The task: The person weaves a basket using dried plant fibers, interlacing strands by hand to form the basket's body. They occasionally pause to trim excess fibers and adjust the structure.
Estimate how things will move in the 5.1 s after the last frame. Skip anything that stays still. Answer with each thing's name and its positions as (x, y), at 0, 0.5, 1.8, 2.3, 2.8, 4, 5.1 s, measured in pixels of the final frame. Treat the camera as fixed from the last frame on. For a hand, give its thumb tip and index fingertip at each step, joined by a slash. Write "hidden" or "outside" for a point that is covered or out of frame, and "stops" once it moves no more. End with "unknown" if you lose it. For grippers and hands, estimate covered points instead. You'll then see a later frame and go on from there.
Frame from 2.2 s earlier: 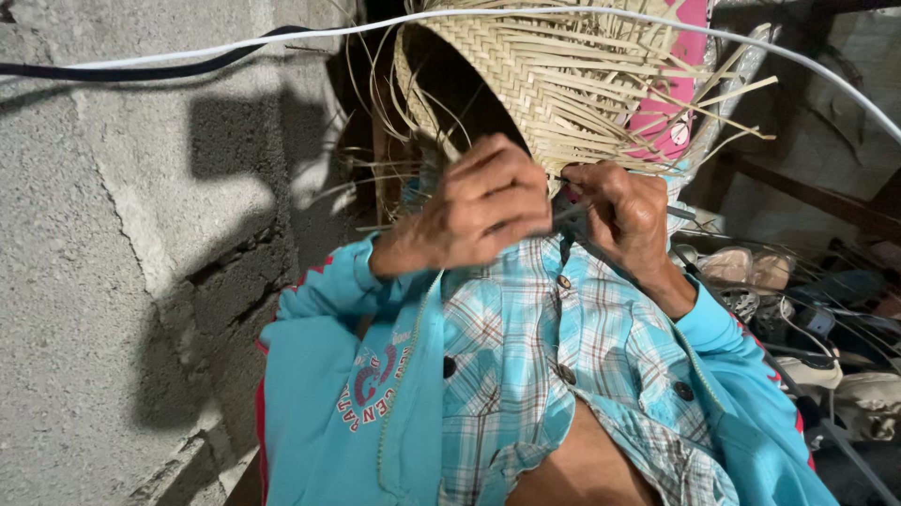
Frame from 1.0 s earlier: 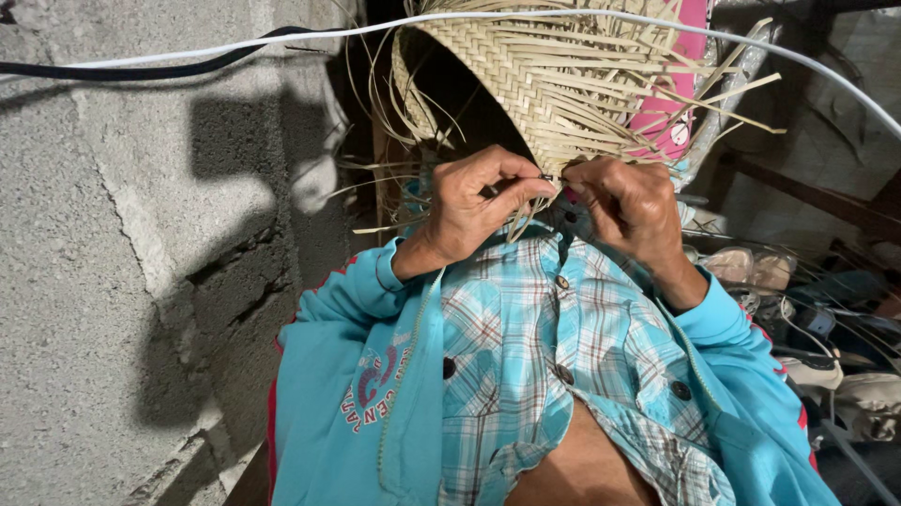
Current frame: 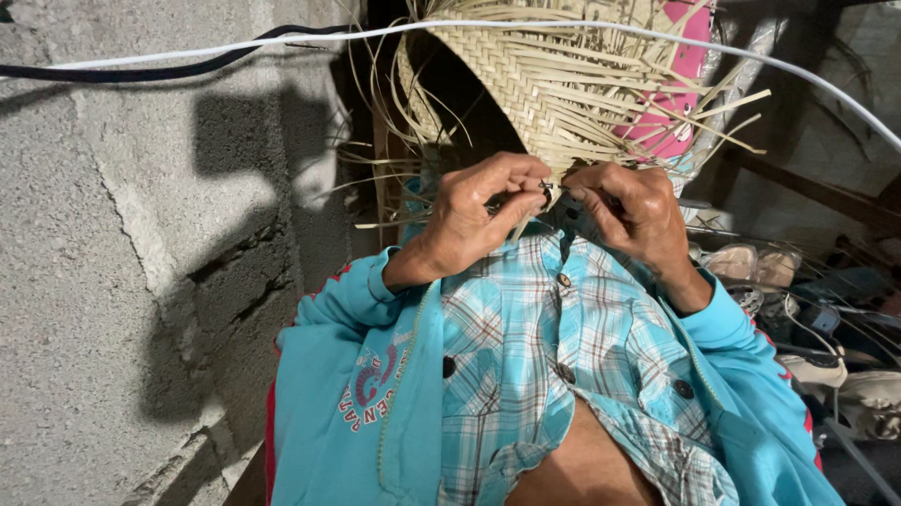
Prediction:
long dried fiber strand: (535, 208) (542, 204) (518, 223) (596, 187) (547, 196) (546, 198) (528, 212)
left hand: (542, 200)/(546, 170) (542, 191)/(536, 162) (550, 194)/(562, 175) (535, 169)/(530, 181) (546, 171)/(546, 172) (552, 174)/(544, 177) (535, 183)/(547, 171)
right hand: (573, 191)/(578, 184) (573, 191)/(575, 187) (595, 216)/(560, 180) (665, 218)/(642, 181) (600, 218)/(570, 180) (593, 213)/(563, 173) (575, 187)/(573, 178)

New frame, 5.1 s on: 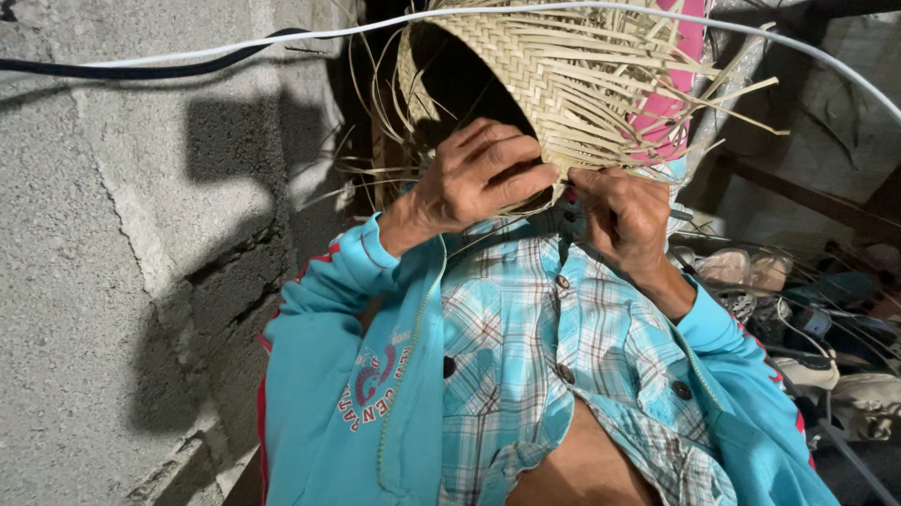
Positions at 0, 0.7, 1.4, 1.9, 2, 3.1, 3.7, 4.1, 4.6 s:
long dried fiber strand: (535, 209) (511, 233) (493, 263) (542, 202) (548, 202) (545, 200) (543, 201) (541, 202) (523, 209)
left hand: (542, 180)/(555, 168) (550, 195)/(551, 187) (404, 359)/(406, 359) (534, 187)/(537, 183) (543, 185)/(535, 181) (550, 182)/(546, 175) (543, 181)/(538, 179) (541, 180)/(536, 175) (548, 174)/(530, 149)

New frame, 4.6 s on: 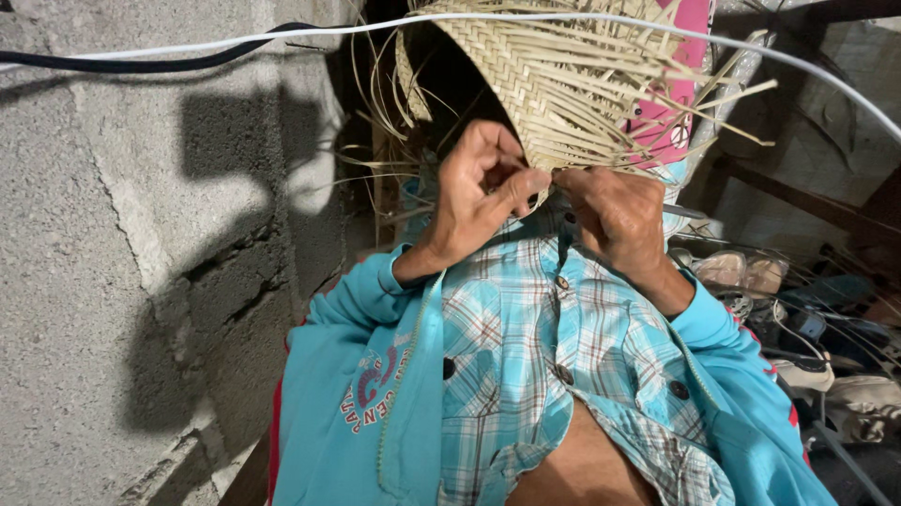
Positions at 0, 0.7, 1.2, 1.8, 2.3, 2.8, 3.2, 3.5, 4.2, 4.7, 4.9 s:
woven straw basket: (527, 84) (532, 96) (536, 89) (537, 87) (534, 77) (543, 70) (546, 74) stops
long dried fiber strand: (519, 210) (499, 218) (616, 178) (573, 188) (528, 198) (533, 199) (526, 204) (522, 208) (525, 209) stops
thin metal weaving tool: (681, 211) (680, 230) hidden hidden hidden hidden (716, 256) (707, 246) (718, 243) stops
left hand: (543, 175)/(526, 150) (544, 182)/(549, 188) (545, 171)/(540, 188) (549, 149)/(534, 159) (554, 143)/(537, 156) (560, 145)/(549, 163) (562, 149)/(545, 160) (564, 154)/(557, 160) (563, 155)/(569, 158) (565, 160)/(565, 164) (564, 161)/(553, 169)
right hand: (574, 195)/(565, 178) (583, 213)/(555, 179) (687, 207)/(675, 174) (712, 217)/(707, 178) (598, 191)/(568, 159) (600, 199)/(574, 160) (607, 207)/(573, 158) (601, 208)/(581, 157) (617, 200)/(591, 159) (613, 207)/(588, 162) (611, 209)/(585, 162)

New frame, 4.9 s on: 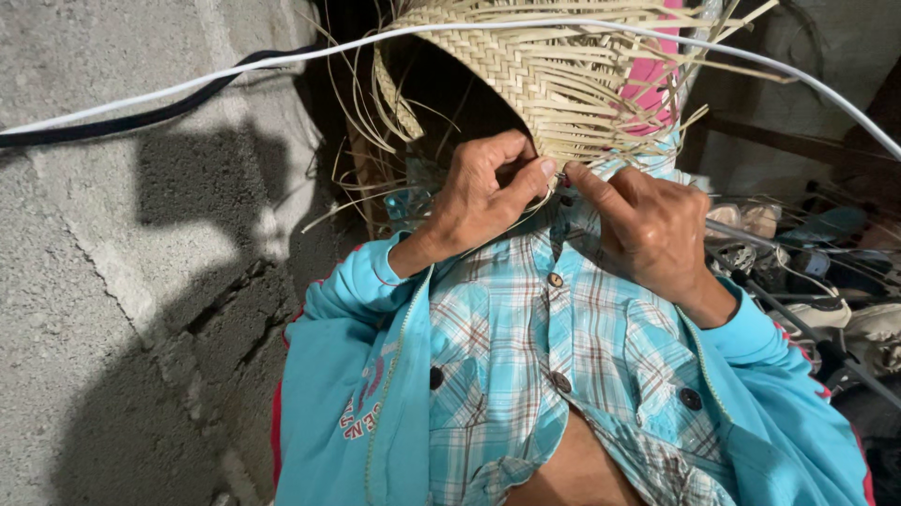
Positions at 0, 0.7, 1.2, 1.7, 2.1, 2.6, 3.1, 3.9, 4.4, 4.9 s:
woven straw basket: (521, 84) (516, 81) (512, 86) (529, 86) (530, 88) (526, 88) (523, 82) (536, 73) stops
long dried fiber strand: (521, 216) (527, 221) (535, 208) (482, 297) (404, 358) (561, 183) (578, 169) (549, 191) (546, 192) (545, 198)
thin metal weaving tool: (724, 229) (693, 207) (700, 206) (707, 205) (712, 201) hidden hidden hidden (707, 208) (705, 209)
left hand: (550, 168)/(541, 177) (542, 165)/(543, 174) (549, 199)/(548, 198) (404, 503)/(368, 505) (314, 421)/(300, 404) (549, 203)/(547, 200) (562, 183)/(552, 148) (536, 185)/(527, 184) (546, 178)/(541, 178) (542, 176)/(542, 175)
right hand: (606, 208)/(573, 166) (584, 178)/(578, 166) (577, 174)/(577, 167) (589, 168)/(590, 165) (585, 171)/(590, 165) (584, 193)/(570, 174) (564, 216)/(562, 203) (595, 180)/(596, 167) (582, 177)/(584, 169) (587, 173)/(592, 168)

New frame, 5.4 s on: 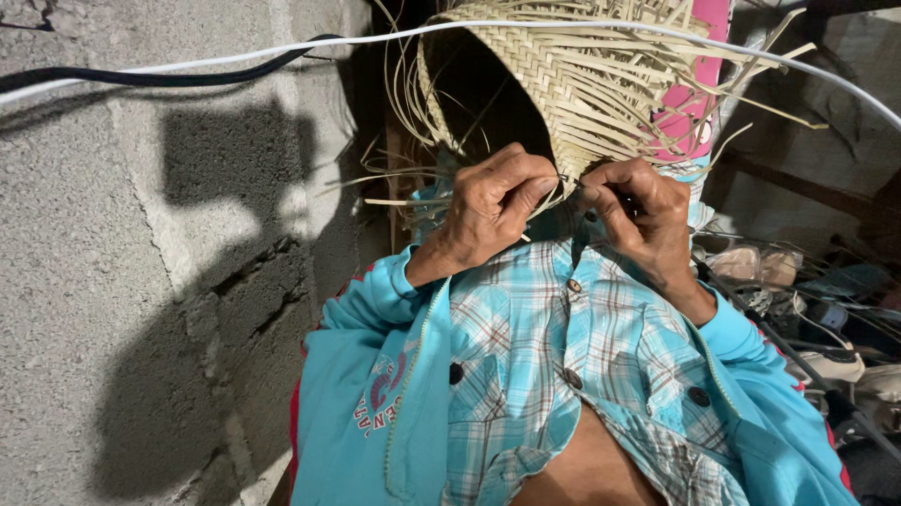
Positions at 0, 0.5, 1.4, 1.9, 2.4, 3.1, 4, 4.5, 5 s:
woven straw basket: (552, 87) (550, 88) (542, 98) (541, 102) (540, 112) (540, 108) (526, 101) (557, 82) (555, 81)
long dried fiber strand: (549, 202) (544, 205) (537, 215) (533, 221) (513, 240) (622, 198) (583, 196) (553, 195) (554, 194)
thin metal weaving tool: (694, 228) (691, 229) (691, 230) (689, 232) (703, 247) hidden hidden (722, 247) (715, 239)
left hand: (554, 179)/(552, 176) (561, 180)/(545, 184) (556, 184)/(531, 188) (550, 190)/(543, 183) (549, 191)/(556, 183) (549, 187)/(549, 196) (532, 158)/(525, 171) (571, 152)/(557, 164) (570, 155)/(556, 165)
right hand: (590, 188)/(593, 186) (586, 199)/(580, 190) (579, 207)/(572, 187) (586, 207)/(572, 186) (605, 226)/(571, 194) (754, 240)/(746, 203) unknown

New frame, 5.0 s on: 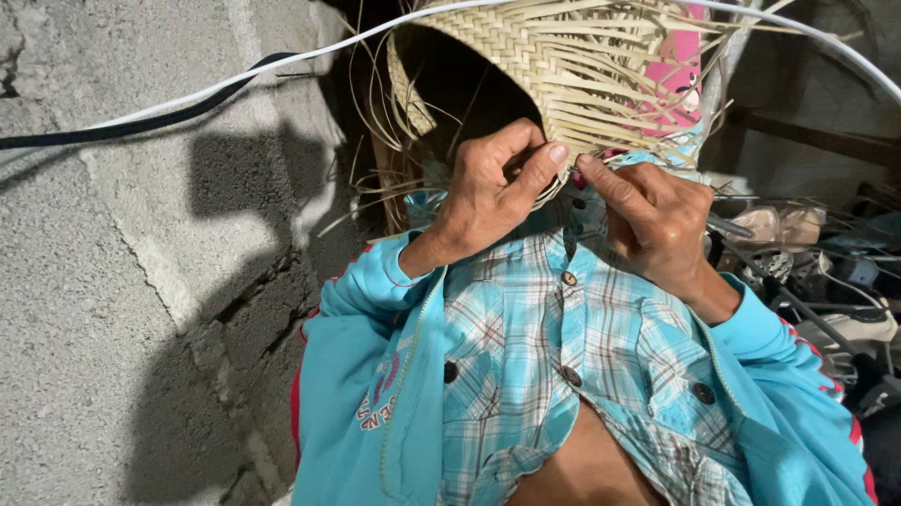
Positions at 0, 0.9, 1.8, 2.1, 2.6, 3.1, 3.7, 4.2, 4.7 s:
woven straw basket: (538, 73) (552, 69) (534, 73) (536, 77) (529, 76) (526, 72) stops
long dried fiber strand: (549, 194) (554, 204) (525, 211) (516, 219) (509, 224) (485, 238) hidden hidden hidden
thin metal weaving tool: (726, 225) (722, 201) hidden hidden (711, 179) (695, 159) stops
left hand: (562, 152)/(548, 162) (558, 175)/(560, 168) (546, 177)/(548, 175) (553, 167)/(547, 172) (548, 185)/(535, 187) (525, 193)/(518, 181) (506, 187)/(504, 180) (510, 178)/(511, 170) (513, 174)/(508, 169)
right hand: (611, 199)/(582, 158) (594, 176)/(595, 164) (616, 189)/(588, 154) (610, 189)/(584, 157) (597, 158)/(580, 139) (578, 139)/(566, 122) (584, 146)/(564, 119) stops

